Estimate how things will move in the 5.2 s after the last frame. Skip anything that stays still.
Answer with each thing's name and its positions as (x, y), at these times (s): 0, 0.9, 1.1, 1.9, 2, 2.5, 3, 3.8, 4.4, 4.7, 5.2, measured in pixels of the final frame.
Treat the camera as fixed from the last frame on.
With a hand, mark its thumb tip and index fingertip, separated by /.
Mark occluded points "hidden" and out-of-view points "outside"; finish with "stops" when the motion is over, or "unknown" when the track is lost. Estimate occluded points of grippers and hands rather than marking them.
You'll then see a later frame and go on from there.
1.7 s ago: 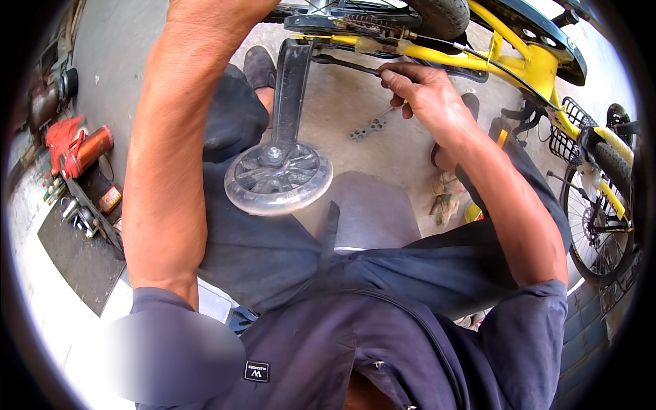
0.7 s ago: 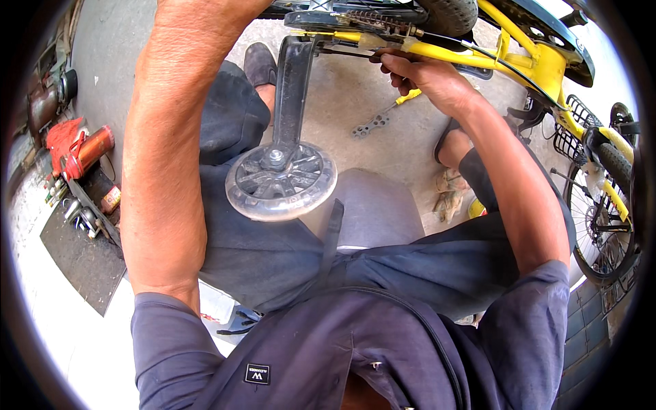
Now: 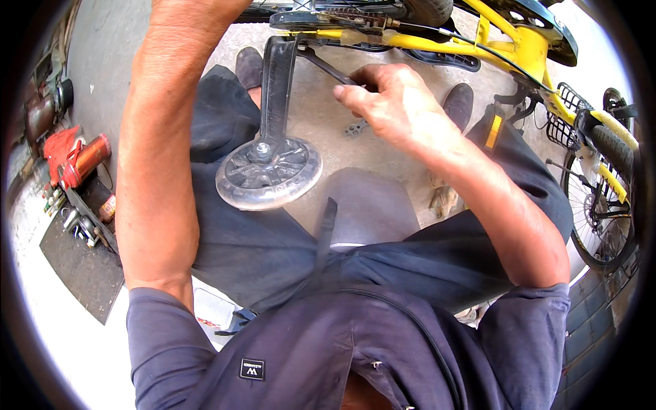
dark metal wrench: (334, 73) (345, 66) (343, 64) (326, 71) (330, 74) (347, 61) (345, 59) (329, 68) (349, 57) stops
right hand: (342, 89)/(356, 95) (373, 78)/(369, 80) (368, 72)/(370, 70) (336, 87)/(356, 101) (351, 86)/(364, 97) (375, 67)/(372, 80) (362, 68)/(365, 72) (339, 79)/(356, 90) (375, 62)/(367, 62) (373, 61)/(371, 60) (366, 61)/(366, 61)

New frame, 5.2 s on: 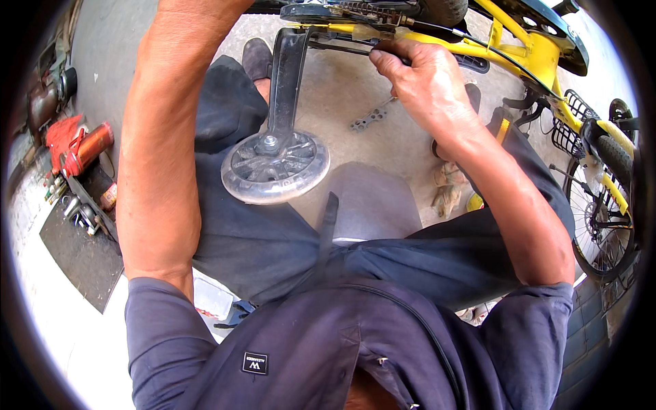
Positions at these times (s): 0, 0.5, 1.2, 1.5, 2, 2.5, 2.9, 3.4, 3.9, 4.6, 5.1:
dark metal wrench: (355, 51) (340, 54) (361, 50) (360, 52) (360, 45) (359, 43) (348, 60) (346, 56) (352, 56) (356, 51) (339, 60)
right hand: (377, 56)/(377, 56) (345, 68)/(352, 62) (397, 58)/(385, 52) (395, 58)/(381, 53) (394, 51)/(383, 49) (380, 42)/(375, 40) (363, 70)/(367, 85) (365, 69)/(375, 81) (375, 65)/(374, 69) (371, 60)/(370, 60) (356, 74)/(373, 88)

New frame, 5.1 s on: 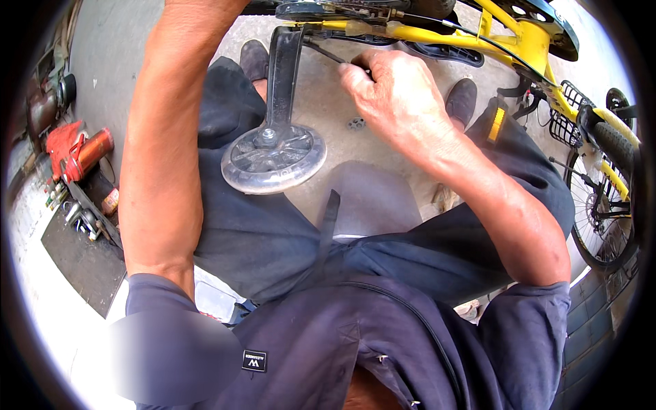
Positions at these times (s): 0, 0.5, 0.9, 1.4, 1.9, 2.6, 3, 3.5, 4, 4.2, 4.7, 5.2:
dark metal wrench: (334, 57) (358, 53) (357, 51) (351, 44) (353, 48) (342, 61) (351, 55) (353, 48) (328, 48) (335, 58) (350, 48) (350, 45)
right hand: (351, 69)/(368, 84) (389, 64)/(384, 64) (385, 61)/(380, 58) (379, 50)/(368, 45) (376, 55)/(373, 55) (365, 74)/(374, 88) (376, 65)/(374, 70) (375, 53)/(376, 55) (334, 59)/(342, 51) (351, 69)/(360, 68) (382, 52)/(373, 46) (381, 51)/(371, 45)

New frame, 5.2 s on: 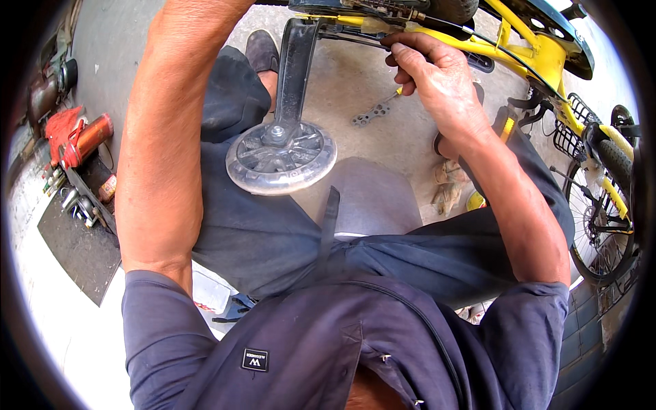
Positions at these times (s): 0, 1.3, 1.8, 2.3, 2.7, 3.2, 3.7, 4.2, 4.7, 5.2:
dark metal wrench: (364, 42) (333, 43) (363, 47) (364, 45) (366, 46) (366, 43) (344, 57) (344, 35) (355, 39) (369, 59)
right hand: (396, 50)/(385, 43) (337, 71)/(338, 52) (397, 59)/(382, 51) (402, 51)/(384, 44) (401, 50)/(384, 45) (390, 42)/(381, 42) (337, 71)/(362, 81) (371, 43)/(376, 46) (378, 43)/(379, 57) (391, 86)/(382, 83)

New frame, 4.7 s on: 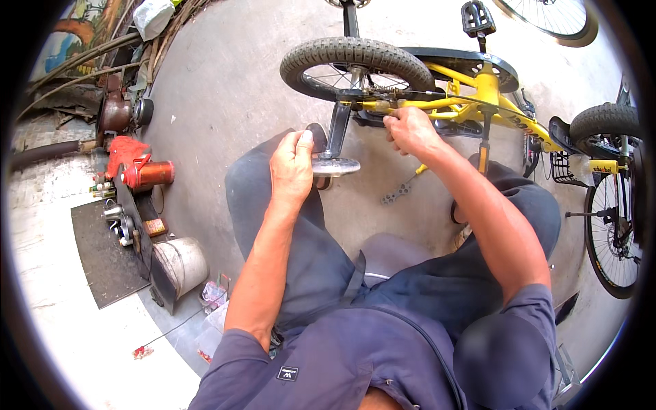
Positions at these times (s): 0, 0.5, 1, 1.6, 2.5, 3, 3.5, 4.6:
dark metal wrench: (373, 119) (379, 127) (389, 126) (385, 124) (383, 121) (382, 122) (384, 124) (392, 118)
training wheel with black bracket: (330, 165) (326, 166) (329, 168) (337, 166) (319, 165) (317, 166) (318, 167) (308, 169)
left hand: (306, 132)/(310, 135) (302, 149)/(304, 146) (322, 148)/(308, 144) (328, 146)/(317, 142) (283, 146)/(301, 149) (315, 154)/(298, 144) (336, 173)/(310, 153) (311, 168)/(299, 140)
right hand: (386, 119)/(390, 131) (394, 141)/(390, 143) (405, 135)/(403, 127) (399, 131)/(398, 122) (398, 128)/(397, 119) (398, 129)/(397, 121) (398, 131)/(396, 122) (406, 128)/(406, 118)

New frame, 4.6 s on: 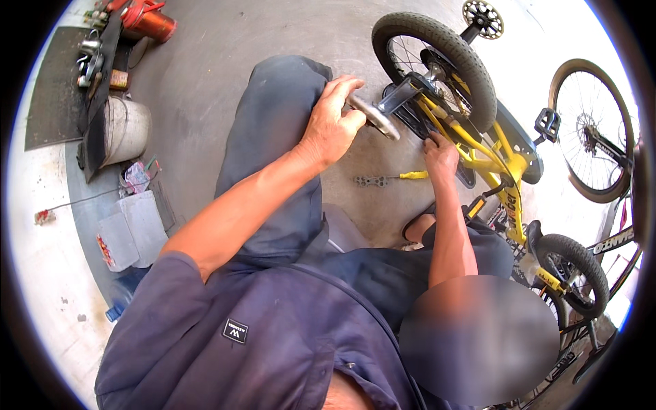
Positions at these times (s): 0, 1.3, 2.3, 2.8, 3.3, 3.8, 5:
dark metal wrench: (422, 124) (420, 128) (421, 120) (417, 109) (423, 117) stops
left hand: (356, 114)/(362, 83) (375, 96)/(377, 97) (380, 99)/(377, 98) stops
right hand: (429, 139)/(432, 132) (426, 139)/(430, 132) (430, 131)/(431, 125) (425, 121)/(424, 120) (431, 127)/(433, 119) stops

